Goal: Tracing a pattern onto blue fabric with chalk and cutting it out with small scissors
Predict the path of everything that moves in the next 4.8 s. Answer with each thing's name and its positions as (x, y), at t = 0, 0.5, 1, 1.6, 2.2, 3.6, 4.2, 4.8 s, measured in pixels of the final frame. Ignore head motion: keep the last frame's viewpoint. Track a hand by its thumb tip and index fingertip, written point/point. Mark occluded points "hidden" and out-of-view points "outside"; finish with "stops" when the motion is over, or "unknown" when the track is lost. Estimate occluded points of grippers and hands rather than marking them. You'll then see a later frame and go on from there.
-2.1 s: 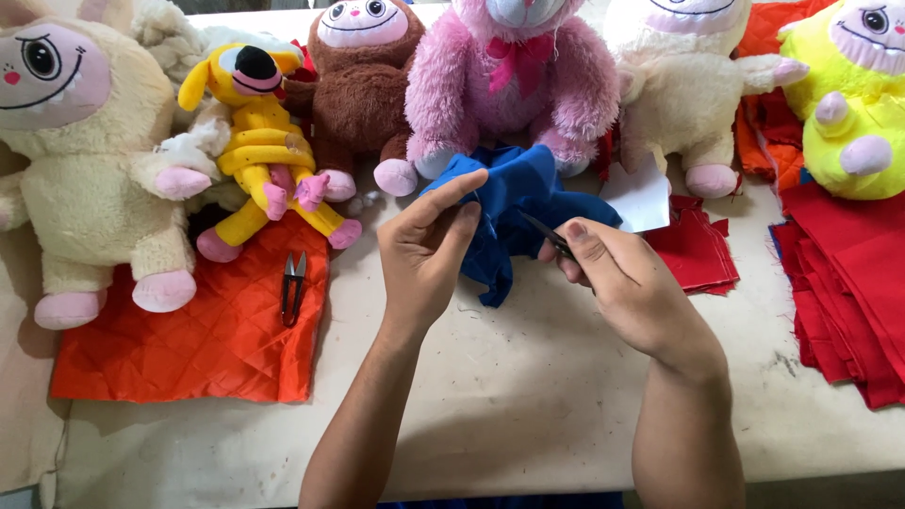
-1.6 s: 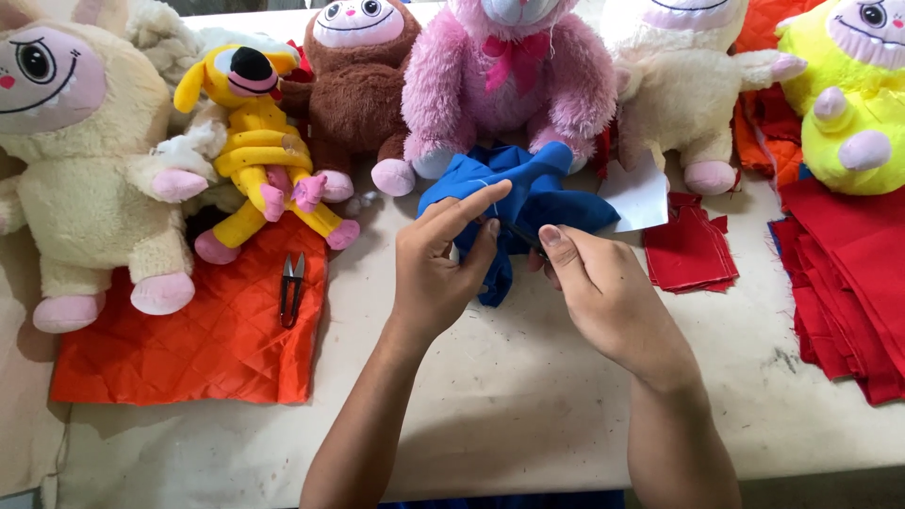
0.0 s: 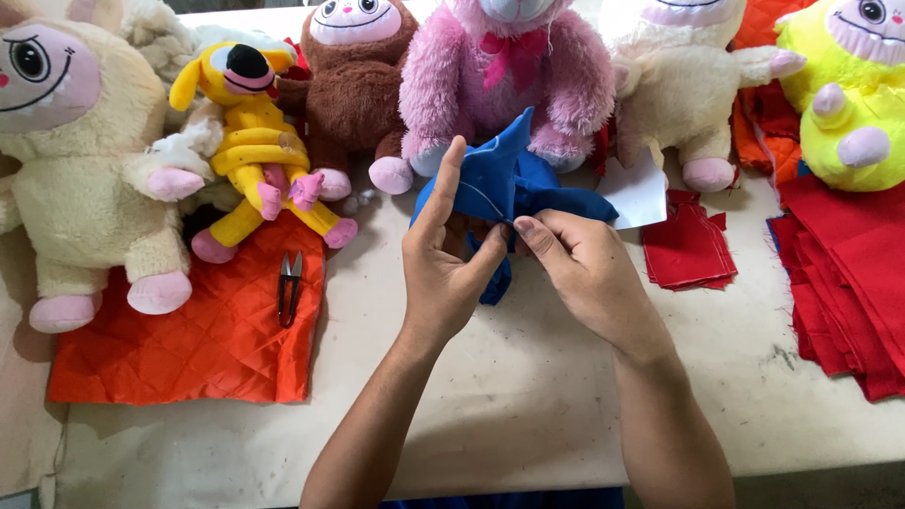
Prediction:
left hand: (503, 227)/(450, 138) (512, 236)/(459, 141) (509, 236)/(462, 141) (491, 221)/(453, 152) (483, 217)/(442, 152) (498, 227)/(448, 154) (504, 229)/(458, 153) (512, 231)/(467, 152)

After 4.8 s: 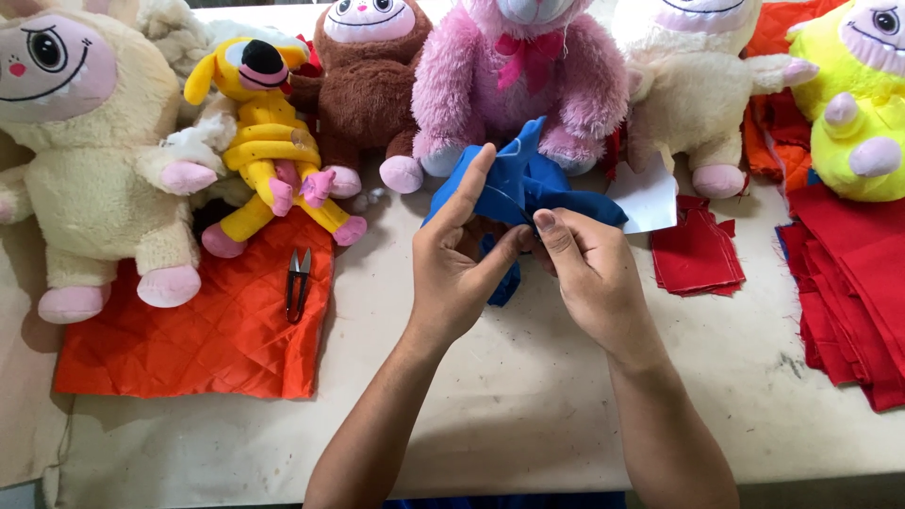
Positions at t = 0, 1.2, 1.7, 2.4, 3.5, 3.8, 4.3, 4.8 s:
blue fabric piece: (515, 198) (516, 202) (516, 204) (518, 206) (534, 267) (536, 251) (534, 253) (519, 256)
red-handled thread snips: (529, 233) (536, 238) (536, 240) hidden (586, 249) (658, 196) (632, 168) (579, 238)
left hand: (526, 232)/(484, 151) (534, 256)/(512, 163) (526, 259)/(497, 155) (527, 270)/(507, 149) (535, 309)/(564, 228) (529, 294)/(505, 282) (516, 261)/(554, 233) (515, 244)/(518, 197)
right hand: (549, 214)/(527, 258) (554, 216)/(540, 270) (552, 212)/(544, 272) (549, 213)/(532, 256) (580, 290)/(577, 288) (592, 243)/(601, 198) (593, 172)/(589, 167) (591, 252)/(603, 263)

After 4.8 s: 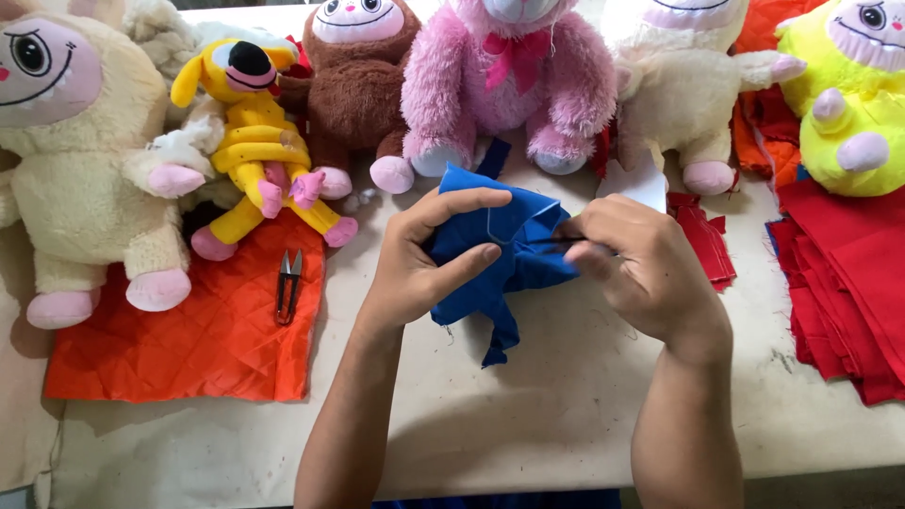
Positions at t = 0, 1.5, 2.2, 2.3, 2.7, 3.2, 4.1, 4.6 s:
red-handled thread snips: (563, 239) hidden (557, 238) hidden hidden hidden hidden (528, 216)
left hand: (499, 246)/(501, 198) (501, 281)/(517, 218) (506, 271)/(513, 201) (507, 266)/(508, 194) (522, 259)/(515, 185) (514, 244)/(498, 171) (517, 244)/(500, 172) (491, 227)/(462, 148)
right hand: (573, 253)/(588, 263) (521, 253)/(570, 270) (538, 243)/(574, 261) (542, 237)/(584, 262) (532, 235)/(581, 267) (532, 217)/(556, 257) (525, 218)/(553, 255) (550, 209)/(539, 250)

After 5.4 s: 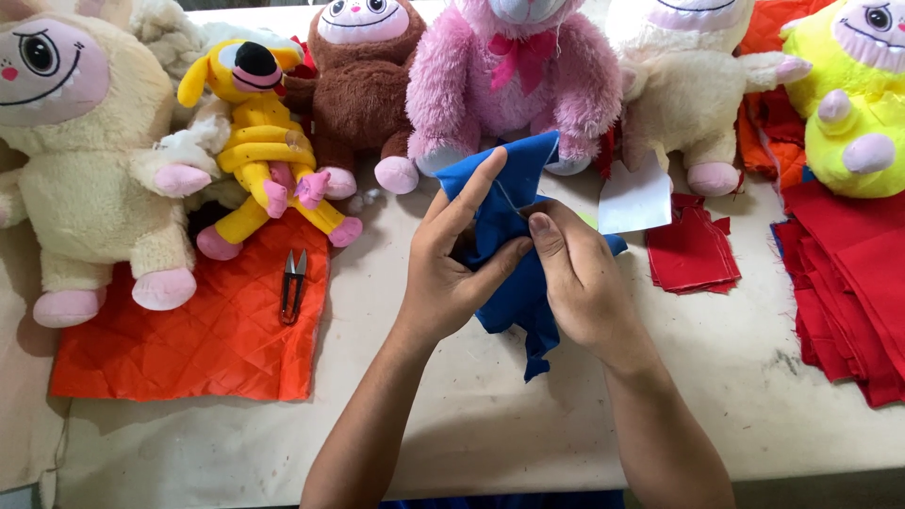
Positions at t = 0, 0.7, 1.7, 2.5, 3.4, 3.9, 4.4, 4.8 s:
blue fabric piece: (509, 247) (510, 247) (507, 248) (507, 244) (513, 248) (518, 249) (508, 265) (502, 276)
left hand: (521, 241)/(486, 155) (524, 241)/(486, 153) (523, 239)/(479, 149) (525, 247)/(485, 154) (534, 270)/(504, 161) (542, 281)/(525, 173) (503, 296)/(498, 184) (500, 313)/(513, 204)
right hand: (541, 208)/(506, 223) (542, 217)/(503, 210) (557, 223)/(526, 227) (540, 214)/(518, 205) (543, 211)/(508, 202) (535, 208)/(503, 201) (540, 232)/(515, 230) (543, 242)/(522, 241)

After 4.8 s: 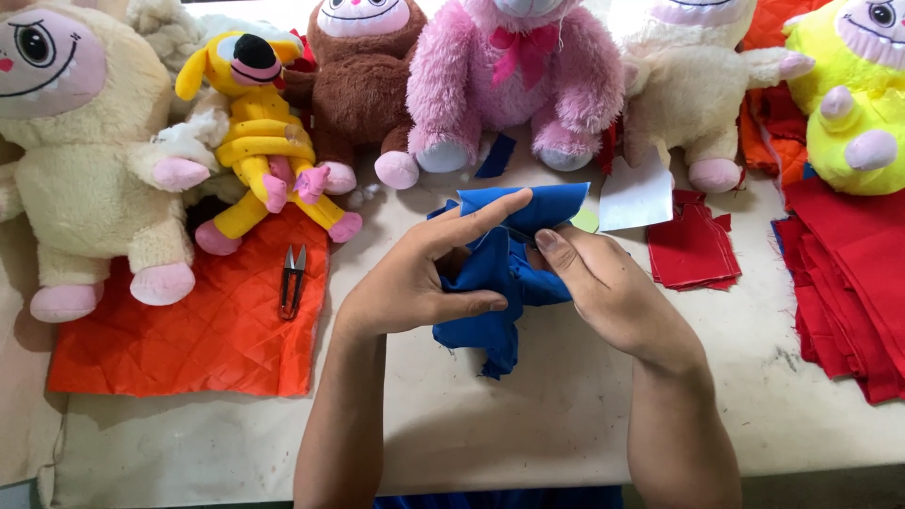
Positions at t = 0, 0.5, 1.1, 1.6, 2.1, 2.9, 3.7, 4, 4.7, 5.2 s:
blue fabric piece: (503, 271) (511, 276) (517, 263) (512, 281) (495, 263) (523, 246) (470, 263) (444, 259) (509, 263) (523, 232)
red-handled thread snips: hidden hidden (588, 222) (561, 220) (536, 230) (554, 276) (576, 219) (546, 255) (558, 241) (475, 252)
left hand: (502, 309)/(515, 199) (508, 325)/(538, 215) (522, 295)/(526, 180) (515, 232)/(529, 188) (471, 202)/(469, 147) (500, 238)/(487, 148) (438, 219)/(312, 155) (331, 206)/(191, 206) (464, 190)/(447, 140) (438, 203)/(417, 132)
right hand: (545, 238)/(524, 237) (548, 245)/(531, 262) (580, 246)/(556, 236) (534, 235)/(520, 214) (495, 266)/(492, 249) (561, 299)/(554, 321) (524, 222)/(547, 221) (505, 290)/(505, 258) (568, 253)/(539, 249) (486, 249)/(439, 262)

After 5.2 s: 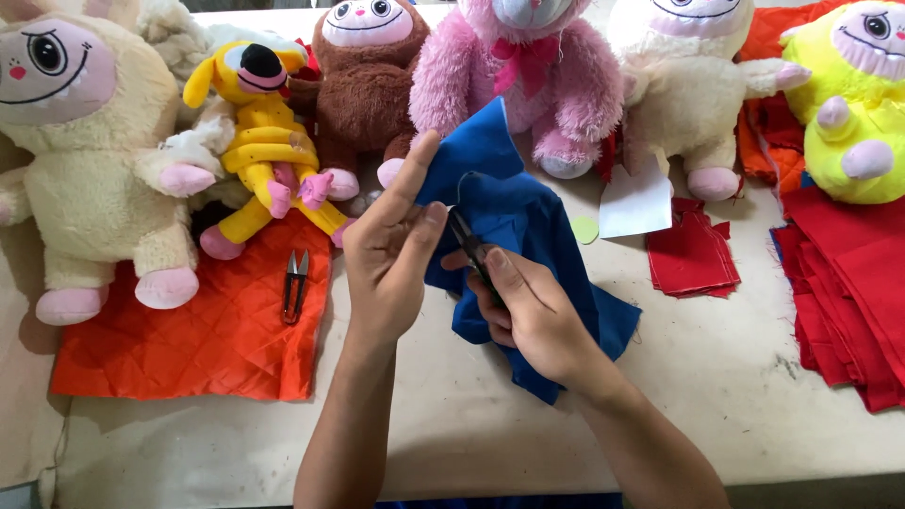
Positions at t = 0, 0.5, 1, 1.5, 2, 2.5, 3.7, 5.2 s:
blue fabric piece: (523, 238) (529, 234) (531, 231) (535, 226) (533, 224) (526, 229) (516, 227) (498, 227)
red-handled thread snips: (477, 257) (486, 261) (487, 256) (513, 254) (508, 246) (511, 241) (514, 256) (514, 255)
left hand: (441, 209)/(420, 140) (457, 218)/(439, 146) (459, 205)/(425, 140) (493, 223)/(448, 149) (482, 220)/(434, 145) (495, 224)/(457, 149) (497, 235)/(448, 145) (494, 232)/(434, 141)
right hand: (487, 254)/(441, 267) (499, 243)/(469, 278) (499, 244)/(469, 276) (520, 241)/(498, 276) (518, 241)/(504, 279) (523, 230)/(504, 273) (524, 241)/(501, 283) (524, 239)/(501, 284)

